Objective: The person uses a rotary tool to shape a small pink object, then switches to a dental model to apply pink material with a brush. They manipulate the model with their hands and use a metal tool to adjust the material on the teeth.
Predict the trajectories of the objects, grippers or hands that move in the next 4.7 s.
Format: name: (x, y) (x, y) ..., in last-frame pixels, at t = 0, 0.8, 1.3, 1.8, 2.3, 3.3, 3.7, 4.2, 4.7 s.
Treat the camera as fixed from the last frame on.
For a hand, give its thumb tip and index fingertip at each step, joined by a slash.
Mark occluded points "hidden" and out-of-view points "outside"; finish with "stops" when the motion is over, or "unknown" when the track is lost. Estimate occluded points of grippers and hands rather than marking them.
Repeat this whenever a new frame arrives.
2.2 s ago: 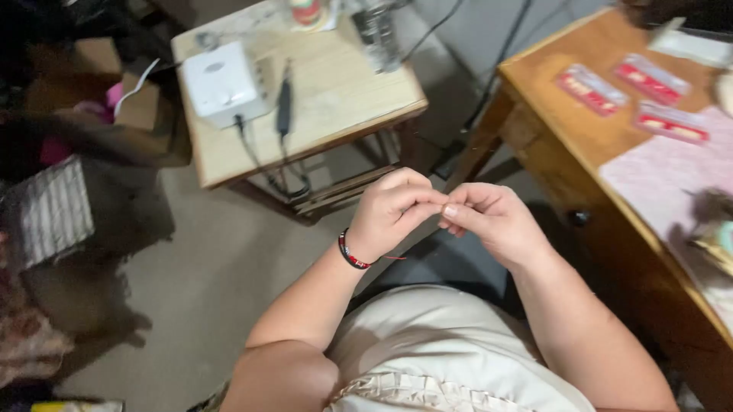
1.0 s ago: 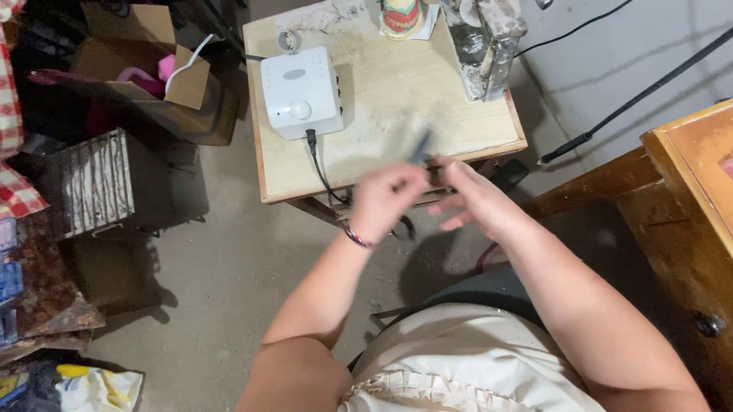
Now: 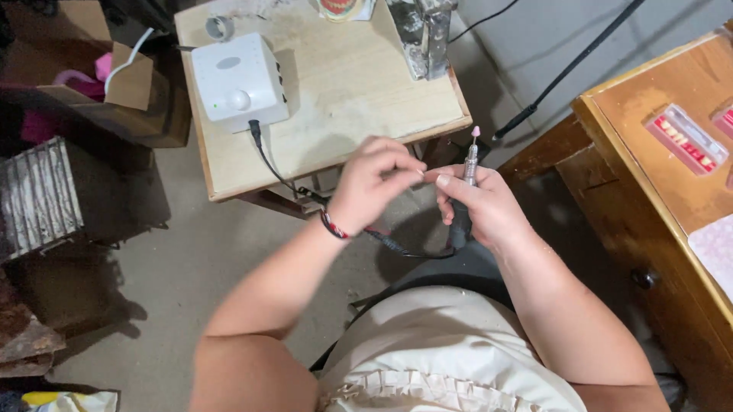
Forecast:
black rotary handpiece with pink bur: (465, 197) (469, 196) (472, 215) (472, 213) (474, 210) (475, 209) (472, 210) (472, 212) (474, 216)
small artificial tooth: (420, 173) (443, 198) (456, 208) (458, 206) (460, 205) (459, 206) (461, 207) (459, 206) (459, 215)
left hand: (422, 172)/(420, 170) (446, 198)/(442, 192) (462, 211)/(455, 204) (463, 207)/(454, 205) (464, 206)/(457, 204) (463, 206)/(456, 205) (465, 208)/(457, 206) (464, 206)/(453, 208) (464, 218)/(452, 218)
right hand: (440, 179)/(434, 177) (451, 204)/(455, 198) (446, 222)/(463, 227) (450, 216)/(465, 227) (451, 212)/(472, 222) (452, 209)/(474, 218) (452, 214)/(466, 232) (453, 210)/(473, 226) (452, 221)/(474, 228)

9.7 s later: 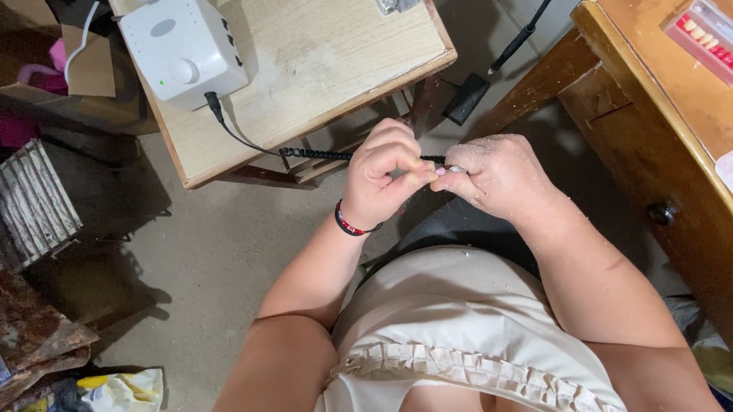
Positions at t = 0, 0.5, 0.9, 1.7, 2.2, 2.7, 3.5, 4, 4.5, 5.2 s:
black rotary handpiece with pink bur: (455, 169) (453, 169) (453, 169) (500, 168) (498, 159) (474, 140) (484, 126) (308, 63) (291, 72) hidden
small artificial tooth: (434, 172) (435, 171) (433, 171) (443, 170) (449, 170) hidden hidden hidden hidden hidden
left hand: (439, 169)/(427, 173) (440, 171)/(428, 172) (439, 168)/(426, 173) (450, 176)/(439, 175) (454, 182)/(447, 170) (387, 129)/(390, 132) (393, 161)/(395, 159) (326, 100)/(324, 98) (350, 59)/(337, 61) outside
right hand: (432, 174)/(458, 175) (433, 175)/(456, 182) (433, 171)/(459, 179) (447, 174)/(448, 170) (455, 169)/(454, 163) (460, 140)/(460, 134) (430, 138)/(441, 122) (487, 146)/(478, 92) outside outside

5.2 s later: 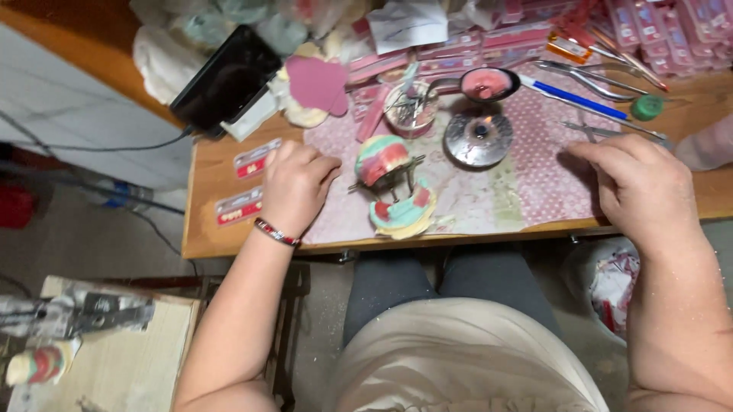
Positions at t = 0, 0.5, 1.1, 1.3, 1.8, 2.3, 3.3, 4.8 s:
dental model on hinged articulator: (393, 187) (393, 187) (424, 193) (428, 188) (441, 189) (436, 196) stops
metal wax spatula: (530, 166) (533, 148) (538, 147) (533, 148) (532, 148) (534, 147) (531, 149) (528, 150)
left hand: (341, 169)/(337, 165) (378, 201)/(397, 123) (411, 183)/(428, 125) (419, 184)/(430, 120) (429, 163)/(436, 124) (422, 179)/(429, 133) (421, 193)/(425, 145) (419, 193)/(424, 146)
right hand: (602, 159)/(571, 147) (526, 146)/(520, 136) (554, 142)/(538, 142) (551, 143)/(535, 143) (552, 144)/(536, 147) (554, 145)/(538, 149) (554, 148)/(535, 150) (544, 148)/(534, 150)

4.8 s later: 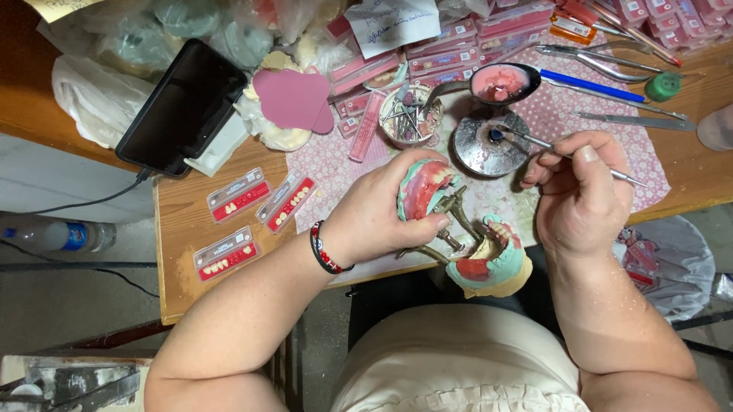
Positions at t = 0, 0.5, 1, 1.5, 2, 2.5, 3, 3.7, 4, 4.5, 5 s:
dental model on hinged articulator: (460, 225) (456, 227) (455, 226) (454, 226) (453, 227) (455, 227) (454, 229) (443, 223) stops
metal wax spatula: (569, 157) (496, 225) (493, 225) (494, 224) (501, 233) (550, 191) (576, 116) (564, 111) (563, 110) (529, 185) (497, 229)
left hand: (443, 221)/(440, 163) (442, 222)/(442, 164) (442, 220)/(438, 159) (440, 221)/(440, 161) (442, 221)/(439, 164) (441, 220)/(437, 161) (437, 221)/(436, 160) (424, 213)/(431, 157) stops
right hand: (580, 149)/(565, 152) (529, 248)/(482, 226) (516, 247)/(480, 224) (521, 241)/(484, 226) (538, 253)/(486, 220) (571, 210)/(548, 198) (586, 113)/(569, 103) (578, 107)/(557, 99) (580, 105)/(558, 95) (561, 192)/(534, 182) (506, 249)/(484, 225)

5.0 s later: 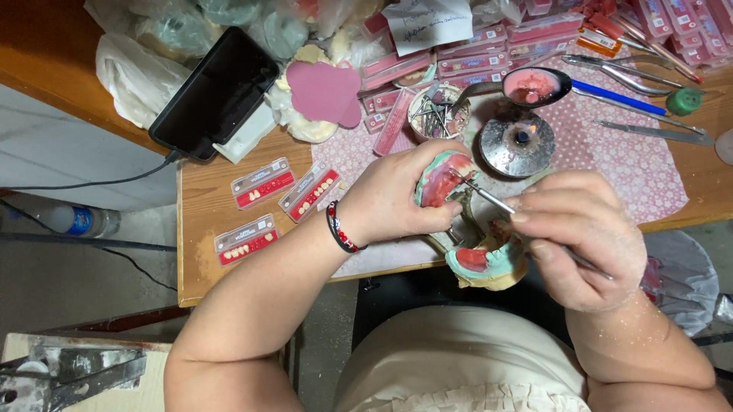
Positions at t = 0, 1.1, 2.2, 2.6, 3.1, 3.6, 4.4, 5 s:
dental model on hinged articulator: (467, 219) (466, 219) (465, 218) (459, 220) (439, 216) stops
metal wax spatula: (529, 223) (528, 230) (550, 221) (666, 129) outside (633, 182) (604, 208) (604, 208)
left hand: (453, 208)/(464, 154) (451, 209)/(463, 153) (452, 207)/(465, 158) (440, 208)/(468, 154) (421, 203)/(461, 155) (434, 225)/(457, 158) (328, 187)/(336, 186) (374, 241)/(372, 252)
right hand: (538, 243)/(516, 219) (542, 254)/(520, 228) (570, 249)/(539, 210) (629, 129)/(609, 121) (652, 174)/(649, 118) (602, 165)/(596, 159) (582, 159)/(584, 169) (511, 285)/(512, 273)

